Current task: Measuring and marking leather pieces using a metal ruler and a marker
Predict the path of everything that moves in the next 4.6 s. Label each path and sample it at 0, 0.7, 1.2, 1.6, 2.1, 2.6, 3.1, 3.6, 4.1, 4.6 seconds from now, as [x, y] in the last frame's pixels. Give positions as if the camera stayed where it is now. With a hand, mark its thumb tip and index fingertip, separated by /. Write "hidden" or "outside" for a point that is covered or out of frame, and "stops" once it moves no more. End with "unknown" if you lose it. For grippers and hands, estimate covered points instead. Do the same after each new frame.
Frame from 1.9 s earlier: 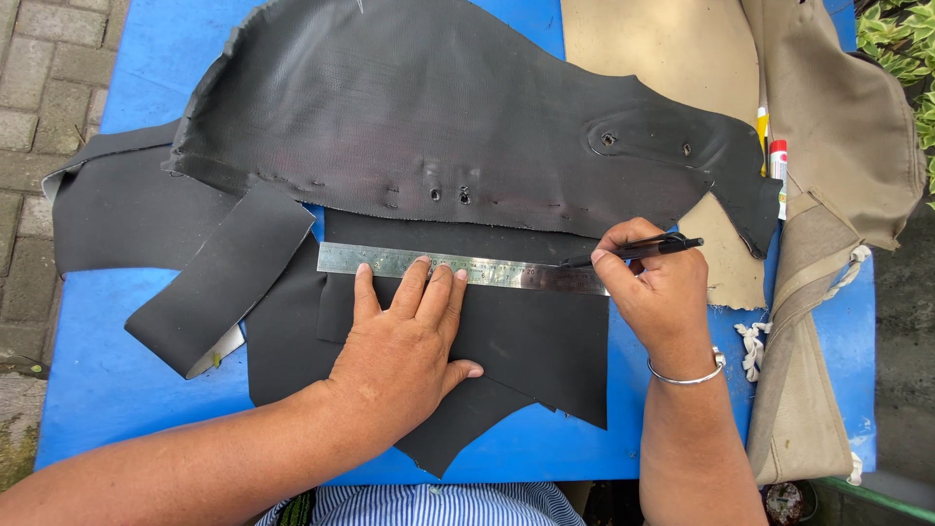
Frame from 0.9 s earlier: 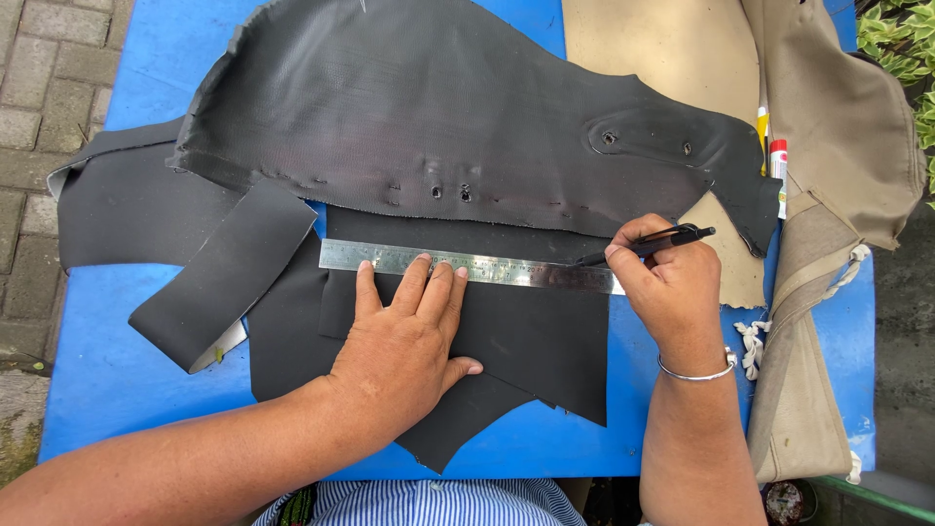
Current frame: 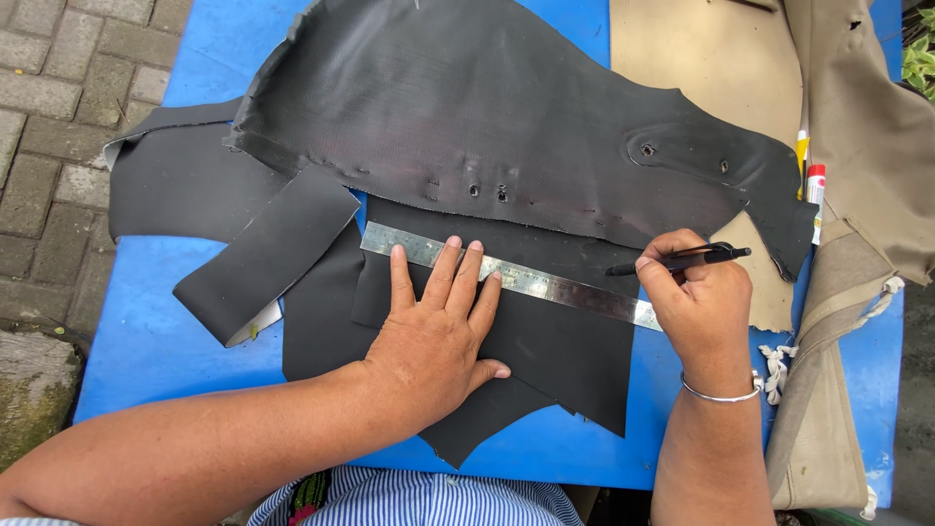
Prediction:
black marker pen: [679, 260] [678, 257] [579, 222] [434, 208] [432, 209] [453, 215] [499, 225] [584, 252] [600, 257] [644, 256]
left hand: [513, 371]/[498, 275] [508, 372]/[497, 272] [506, 368]/[499, 272] [507, 366]/[498, 273] [505, 366]/[494, 281] [496, 368]/[488, 283] [493, 368]/[484, 282] [495, 366]/[483, 280] [496, 365]/[492, 277] [512, 369]/[494, 271]
right hand: [649, 263]/[644, 268] [648, 259]/[643, 266] [534, 224]/[532, 217] [406, 221]/[404, 215] [402, 222]/[397, 220] [414, 223]/[419, 215] [466, 230]/[470, 228] [549, 250]/[554, 251] [556, 249]/[558, 253] [612, 261]/[608, 266]

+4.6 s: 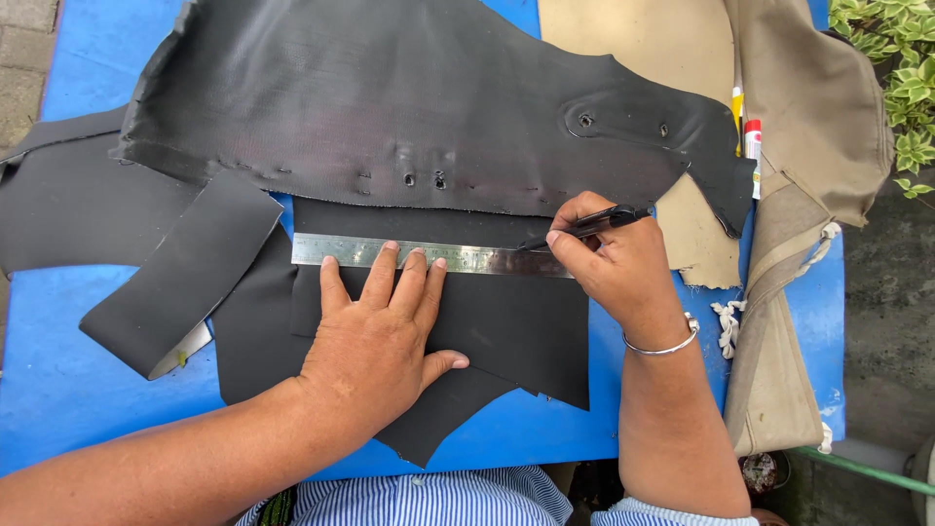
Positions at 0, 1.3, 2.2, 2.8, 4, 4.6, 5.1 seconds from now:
metal ruler: [465, 259] [504, 263] [510, 265] [461, 251] [441, 247] stops
black marker pen: [587, 228] [630, 228] [647, 227] [612, 219] [352, 182] [336, 201] [361, 196]
left hand: [469, 358]/[439, 260] [528, 341]/[507, 259] [528, 351]/[513, 256] [472, 331]/[455, 250] [462, 340]/[442, 248] stops
right hand: [556, 236]/[554, 242] [609, 244]/[596, 244] [627, 241]/[617, 247] [579, 214]/[581, 197] [326, 196]/[318, 192] [314, 209]/[306, 206] [338, 203]/[333, 210]

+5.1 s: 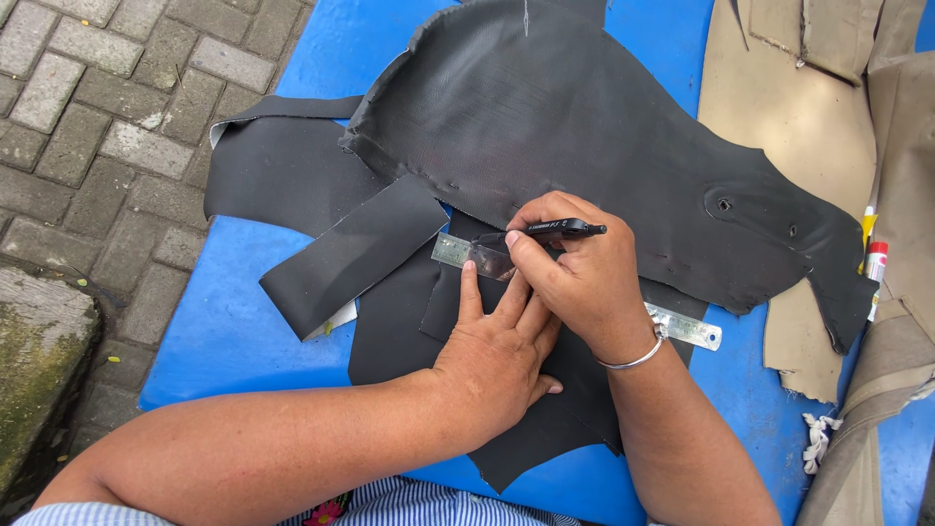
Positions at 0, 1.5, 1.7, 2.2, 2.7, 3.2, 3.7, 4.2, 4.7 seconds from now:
metal ruler: [573, 292] [569, 288] [572, 290] [571, 305] [577, 311] [588, 322] [592, 327] [593, 325] [609, 323]
black marker pen: [544, 232] [647, 280] [687, 302] [681, 293] [599, 335] [590, 341] [581, 339] [567, 305] [605, 299]
folded black leather strip: [354, 256] [354, 256] [354, 256] [354, 256] [354, 256] [392, 228] [420, 252] [415, 261] [429, 285]
left hand: [562, 383]/[569, 296] [563, 386]/[564, 293] [565, 385]/[564, 294] [555, 406]/[567, 315] [549, 403]/[554, 309] [412, 286]/[377, 233] [446, 288]/[444, 241] [422, 295]/[418, 260] [436, 320]/[435, 276]
right hand: [520, 233]/[513, 238] [623, 271]/[616, 277] [662, 291]/[658, 295] [655, 295]/[656, 273] [578, 329]/[564, 304] [571, 341]/[558, 315] [562, 335]/[553, 312] [539, 312]/[536, 294] [576, 295]/[569, 279]

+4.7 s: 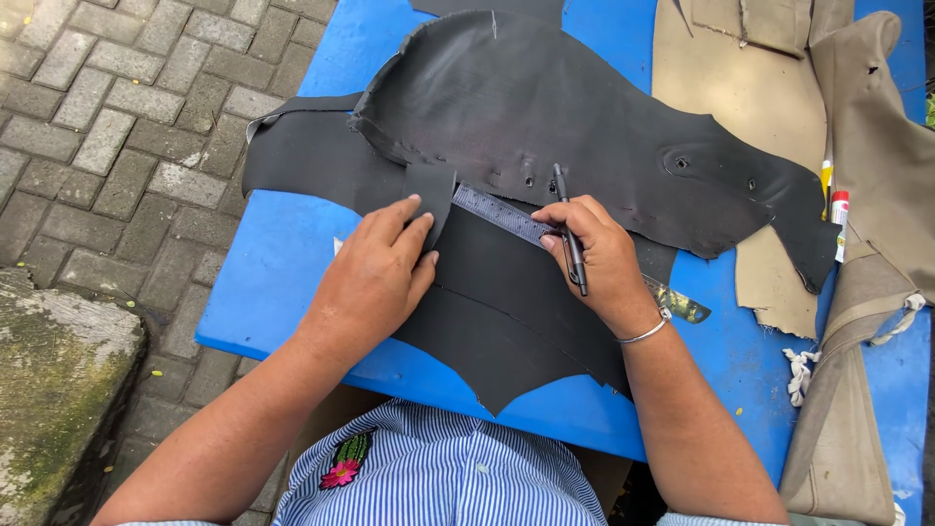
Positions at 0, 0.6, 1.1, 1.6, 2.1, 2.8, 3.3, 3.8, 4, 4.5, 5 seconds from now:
metal ruler: [576, 251] [537, 258] [531, 257] [530, 255] [523, 250] [533, 233] [535, 224] stops
black marker pen: [570, 231] [506, 251] [568, 281] [560, 284] [571, 252] [576, 217] [580, 210] [594, 215] [579, 231] [530, 169] [540, 205]
folded black leather strip: [419, 219] [416, 230] [421, 217] [418, 199] [418, 199] [418, 199] [418, 199] [418, 199] [418, 199] [418, 199] [428, 173]
left hand: [429, 253]/[426, 218] [470, 328]/[457, 280] [463, 329]/[446, 253] [488, 335]/[488, 277] [495, 322]/[490, 257] [511, 301]/[494, 241] [509, 293]/[501, 232] [507, 291]/[504, 232] [506, 289]/[504, 230] [505, 290]/[504, 231] [471, 234]/[460, 188]
right hand: [546, 231]/[538, 216] [491, 250]/[483, 241] [555, 289]/[540, 259] [550, 281]/[531, 263] [549, 246]/[540, 218] [562, 208]/[546, 196] [566, 201]/[545, 193] [574, 209]/[564, 181] [558, 227]/[553, 199] [504, 170]/[501, 161] [524, 209]/[516, 180]

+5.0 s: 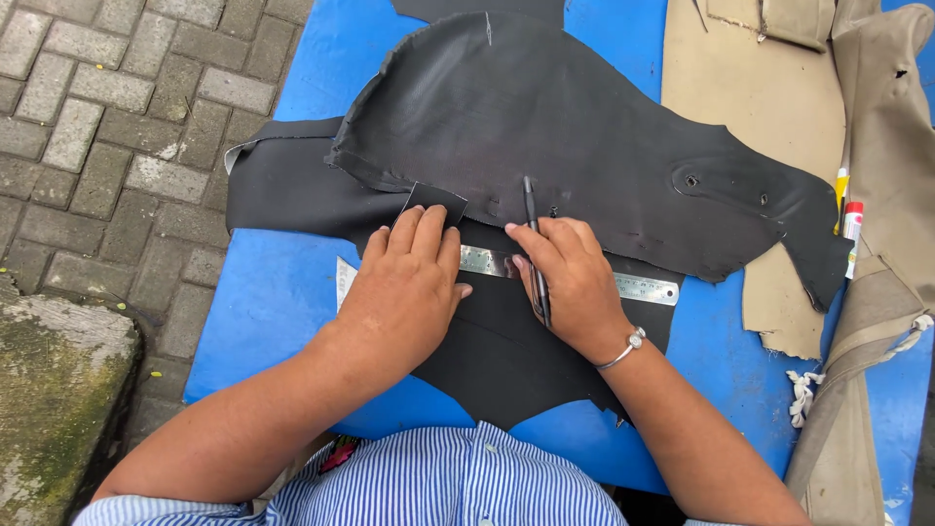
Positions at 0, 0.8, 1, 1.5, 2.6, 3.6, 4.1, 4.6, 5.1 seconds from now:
black marker pen: [538, 251] [506, 222] [511, 236] [599, 279] [584, 282] [470, 178] [476, 178] [467, 199] [462, 210]
folded black leather strip: [416, 234] [406, 243] [396, 258] hidden [398, 267] stops
left hand: [465, 286]/[452, 232] [469, 298]/[448, 232] [471, 284]/[448, 208] [462, 279]/[437, 211] [501, 347]/[480, 271] [492, 334]/[474, 260] stops
right hand: [521, 254]/[512, 225] [499, 217]/[492, 206] [500, 237]/[492, 215] [583, 280]/[578, 253] [561, 273]/[550, 235] [431, 193]/[423, 182] [432, 211]/[431, 199] [426, 215]/[425, 211] [419, 218]/[417, 214]

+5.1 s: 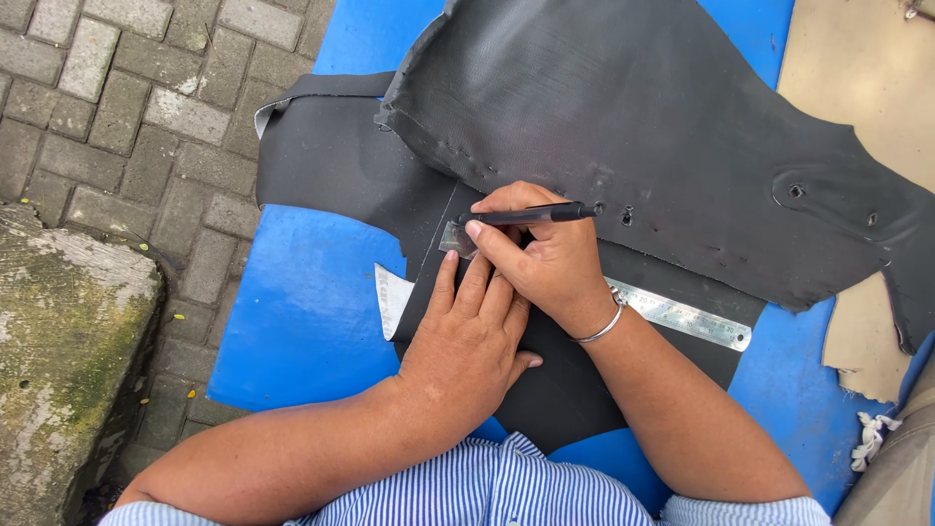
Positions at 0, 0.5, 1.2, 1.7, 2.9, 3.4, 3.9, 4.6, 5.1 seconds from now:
black marker pen: [529, 215] [544, 230] [586, 244] [624, 259] [687, 286] [681, 291] [692, 300] [702, 308] [715, 295]
left hand: [539, 357]/[529, 273] [543, 356]/[528, 267] [547, 356]/[532, 268] [551, 358]/[548, 271] [561, 349]/[556, 275] [598, 361]/[594, 289] [590, 361]/[592, 296] [589, 363]/[594, 292] [602, 371]/[601, 299]
right hand: [477, 220]/[475, 215] [507, 236]/[507, 239] [545, 249]/[543, 249] [581, 262]/[580, 262] [642, 286]/[643, 287] [631, 282]/[644, 294] [644, 287]/[648, 297] [654, 290]/[659, 296] [663, 293]/[669, 301]

